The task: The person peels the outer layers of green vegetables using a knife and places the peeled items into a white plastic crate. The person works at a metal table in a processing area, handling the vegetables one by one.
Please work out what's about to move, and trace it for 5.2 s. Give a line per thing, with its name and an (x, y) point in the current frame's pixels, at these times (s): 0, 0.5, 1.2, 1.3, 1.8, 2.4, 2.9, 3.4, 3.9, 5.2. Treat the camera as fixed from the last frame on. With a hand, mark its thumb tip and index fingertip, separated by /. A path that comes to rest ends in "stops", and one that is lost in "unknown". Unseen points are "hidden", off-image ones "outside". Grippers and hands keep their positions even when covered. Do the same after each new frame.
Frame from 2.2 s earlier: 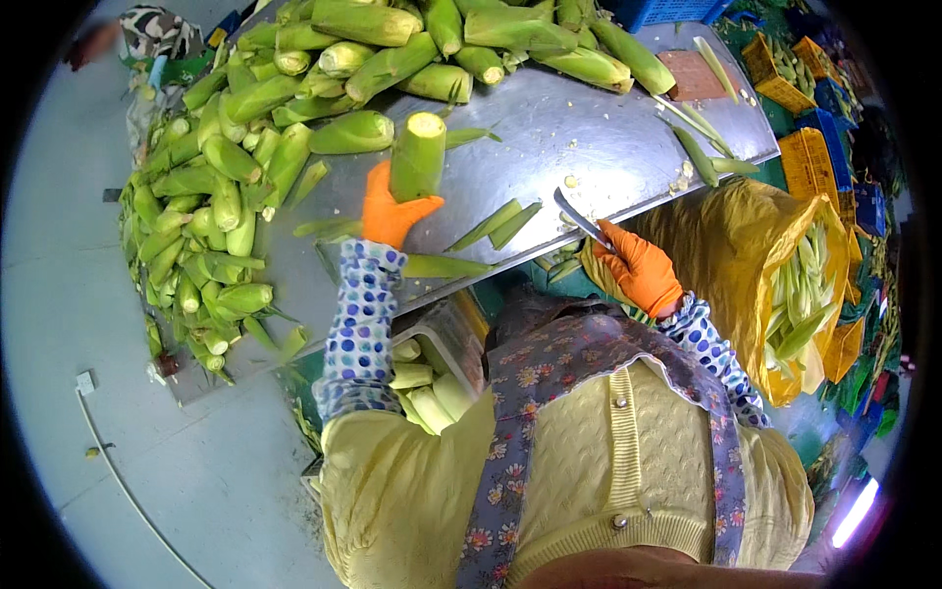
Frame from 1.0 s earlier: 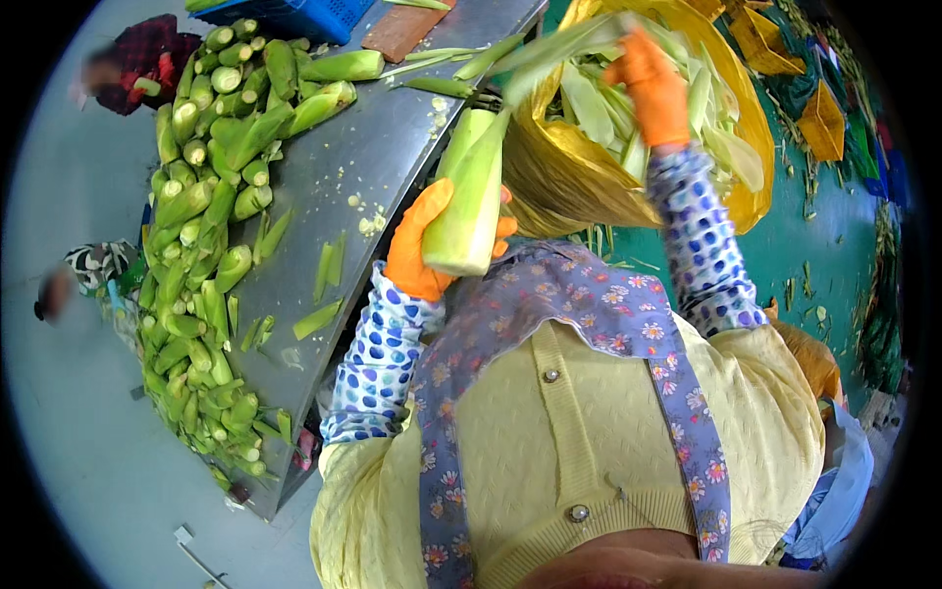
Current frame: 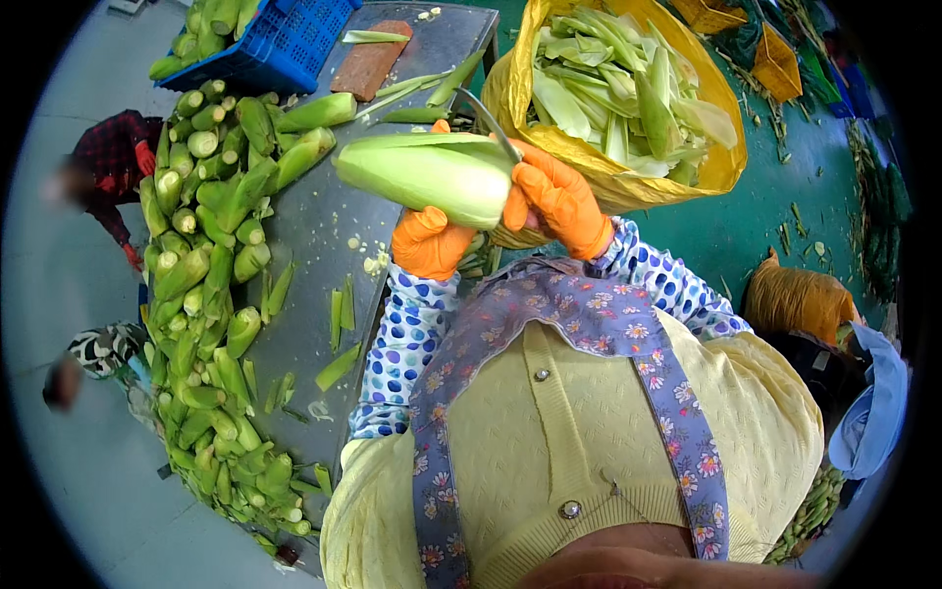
curved metal knife: (493, 127) (498, 128) (505, 129) (505, 129) (397, 191) (285, 273) (282, 351) (269, 383) (302, 433) (494, 241)
ear of corn: (427, 177) (457, 191) (453, 245) (447, 274) (385, 455) (447, 494) (441, 516) (404, 541) (332, 453) (436, 341)
left hand: (430, 199)/(451, 136) (464, 180)/(448, 140) (460, 255)/(433, 196) (433, 283)/(416, 229) (412, 447)/(394, 458) (453, 484)/(433, 507) (446, 505)/(434, 513) (404, 525)/(390, 540) (347, 448)/(322, 441) (469, 348)/(441, 313)
right hand: (521, 175)/(493, 141) (617, 64)/(628, 35) (498, 204)/(495, 198) (499, 185)/(496, 183) (487, 60)/(475, 48) (310, 288)/(294, 281) (305, 352)/(294, 354) (290, 385)/(281, 384) (312, 425)/(294, 422) (506, 277)/(528, 264)

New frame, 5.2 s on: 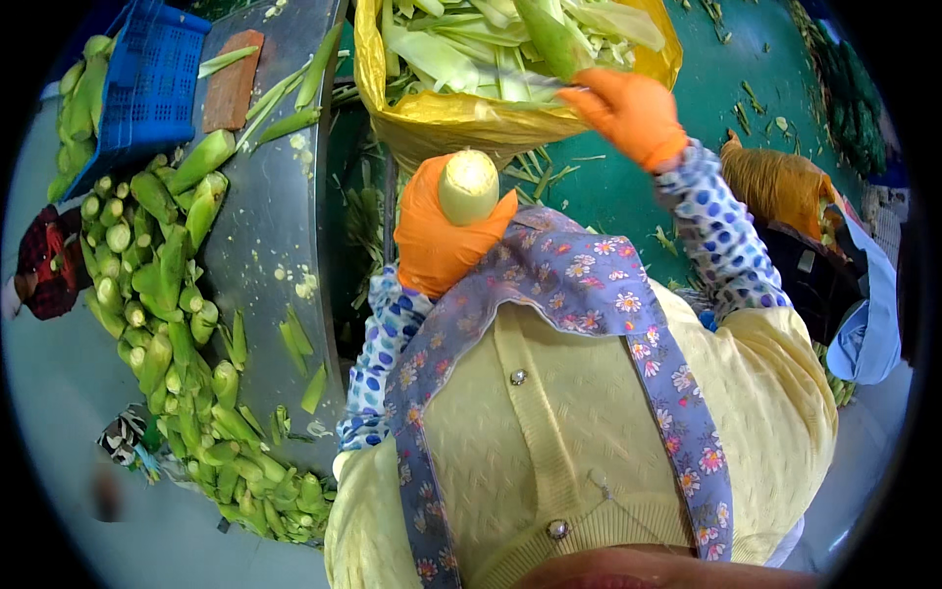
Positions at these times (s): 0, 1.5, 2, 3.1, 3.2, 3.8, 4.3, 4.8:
curved metal knife: (530, 81) (487, 121) (571, 90) (579, 138) (592, 135) (479, 165) (553, 132) (463, 148)
ear of corn: (468, 188) (504, 141) (484, 144) (498, 170) (491, 166) (493, 174) (476, 178) (471, 156)
left hand: (508, 193)/(471, 158) (543, 154)/(512, 136) (528, 138)/(499, 111) (539, 189)/(525, 147) (530, 185)/(514, 141) (510, 196)/(514, 141) (493, 199)/(499, 146) (510, 179)/(479, 146)
right hand: (547, 116)/(564, 107) (543, 139)/(548, 128) (618, 104)/(618, 115) (613, 153)/(611, 134) (621, 149)/(619, 134) (544, 169)/(526, 142) (584, 143)/(583, 127) (537, 153)/(532, 132)

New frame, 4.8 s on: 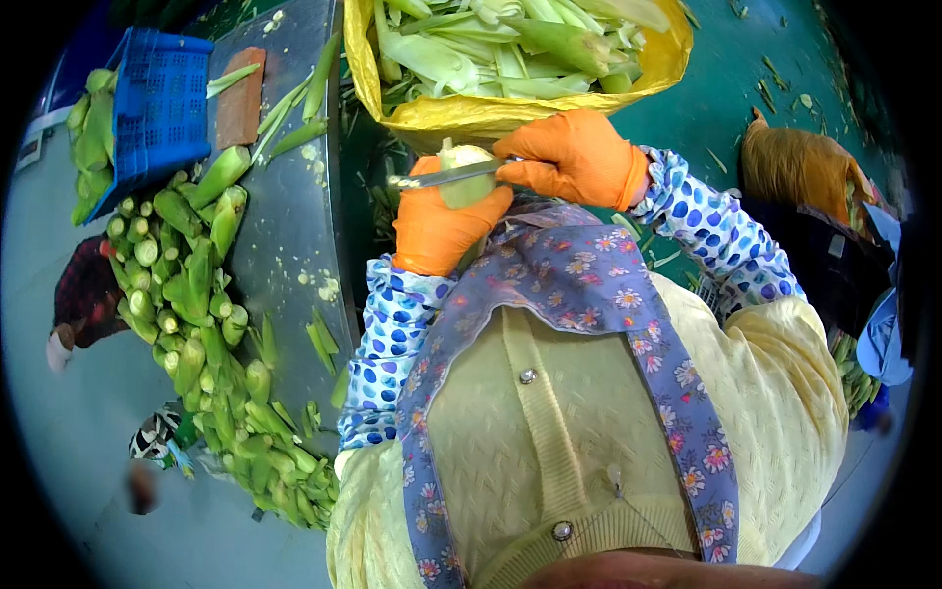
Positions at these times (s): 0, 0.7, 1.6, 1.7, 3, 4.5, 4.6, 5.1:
curved metal knife: (453, 174) (434, 212) (386, 235) (392, 226) (386, 313) (411, 246) (409, 246) (350, 308)
ear of corn: (467, 180) (445, 213) (401, 216) (397, 221) (441, 408) hidden hidden hidden
ear of corn: hidden hidden hidden hidden hidden (240, 377) (265, 389) (279, 399)
left hand: (507, 199)/(475, 169) (481, 233)/(438, 169) (433, 214)/(394, 203) (427, 217)/(387, 207) (448, 398)/(434, 407) (260, 384)/(232, 388) (273, 402)/(243, 396) (277, 393)/(275, 390)
right hand: (526, 171)/(522, 150) (488, 199)/(477, 176) (442, 201)/(435, 178) (447, 184)/(448, 162) (401, 309)/(398, 288) (442, 253)/(433, 233) (435, 252)/(426, 234) (377, 308)/(362, 293)

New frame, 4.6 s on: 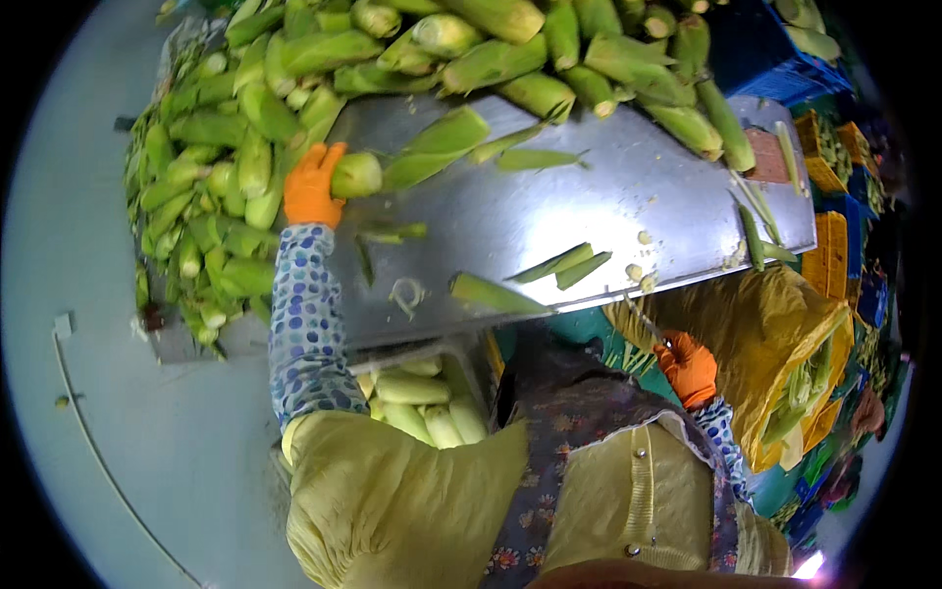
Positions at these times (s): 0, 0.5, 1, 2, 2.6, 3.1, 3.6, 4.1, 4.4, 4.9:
curved metal knife: (648, 324) (606, 301) (682, 351) (823, 347) (780, 363) (801, 352) (829, 353) (829, 341) (824, 331) (825, 348)
ear of corn: (353, 175) (364, 206) (701, 324) (763, 382) (760, 362) (755, 359) (777, 339) (792, 333) (790, 361) (789, 365)
left hand: (335, 190)/(333, 145) (383, 204)/(370, 194) (696, 302)/(709, 304) (772, 363)/(767, 377) (749, 400)/(763, 361) (739, 399)/(758, 351) (786, 344)/(791, 309) (795, 335)/(807, 294) (801, 358)/(819, 310) (799, 363)/(817, 320)
right hand: (660, 350)/(666, 337) (628, 332)/(633, 312) (689, 374)/(722, 341) (814, 361)/(822, 356) (765, 371)/(774, 364) (781, 355)/(783, 346) (810, 340)/(803, 334) (824, 334)/(828, 324) (799, 348)/(806, 325) (800, 354)/(806, 332)

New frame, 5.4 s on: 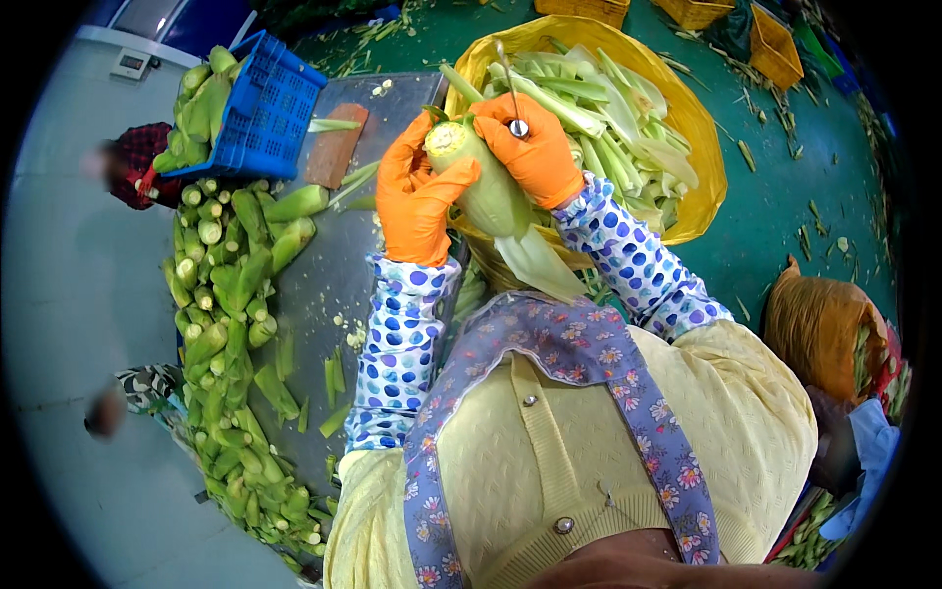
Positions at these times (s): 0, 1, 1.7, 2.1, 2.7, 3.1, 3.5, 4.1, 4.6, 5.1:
curved metal knife: (511, 91) hidden (422, 136) (477, 116) (468, 194) (483, 212) (590, 134) (381, 239) (333, 135) (383, 255)
ear of corn: (477, 177) (375, 163) (423, 186) (323, 203) (470, 214) (491, 220) (461, 234) (407, 343) (351, 400) (413, 535)
left hand: (474, 166)/(429, 116) (331, 172)/(335, 143) (443, 218)/(405, 154) (353, 213)/(319, 185) (508, 231)/(477, 193) (527, 244)/(500, 200) (500, 263)/(459, 207) (395, 345)/(408, 290) (321, 401)/(338, 373) (424, 527)/(417, 541)
right hand: (478, 129)/(475, 119) (580, 38)/(580, 43) (452, 202)/(448, 185) (510, 190)/(510, 192) (515, 198)/(492, 175) (526, 203)/(500, 182) (579, 143)/(574, 128) (404, 296)/(399, 294) (357, 194)/(368, 194) (409, 255)/(395, 246)

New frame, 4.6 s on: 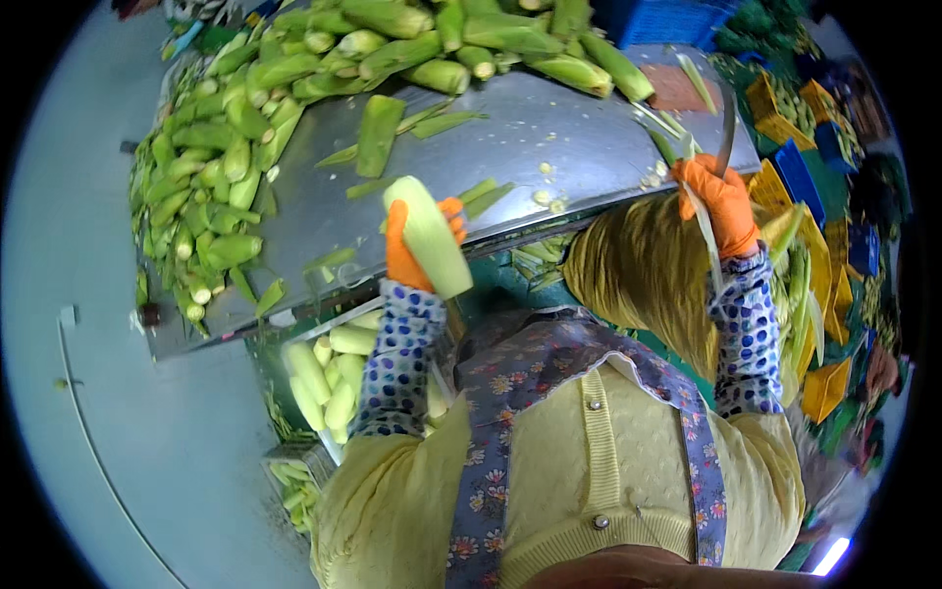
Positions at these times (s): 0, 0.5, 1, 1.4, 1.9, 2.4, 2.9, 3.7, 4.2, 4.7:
curved metal knife: (727, 130) (582, 178) (520, 231) (530, 225) (580, 241) (571, 213) (642, 256) (762, 275) (785, 301) (751, 313)
ear of corn: (428, 236) (286, 388) (336, 415) hidden hidden hidden hidden hidden hidden hidden
ear of corn: (378, 135) (378, 135) (378, 135) (378, 135) (427, 128) (506, 128) (682, 259) (758, 330) (776, 337) (771, 341)
left hand: (400, 204)/(442, 200) (308, 392)/(281, 395) (352, 418)/(330, 420) (346, 233)/(330, 215) (419, 128)/(440, 99) (493, 119)/(508, 127) (645, 206)/(663, 225) (726, 273)/(722, 294) (743, 282)/(748, 293) (739, 337)/(747, 310)
right hand: (688, 162)/(674, 163) (602, 205)/(598, 186) (547, 233)/(543, 217) (549, 251)/(558, 232) (590, 273)/(601, 260) (581, 244)/(598, 212) (643, 292)/(676, 257) (749, 319)/(765, 303) (759, 332)/(774, 321) (732, 320)/(740, 318)

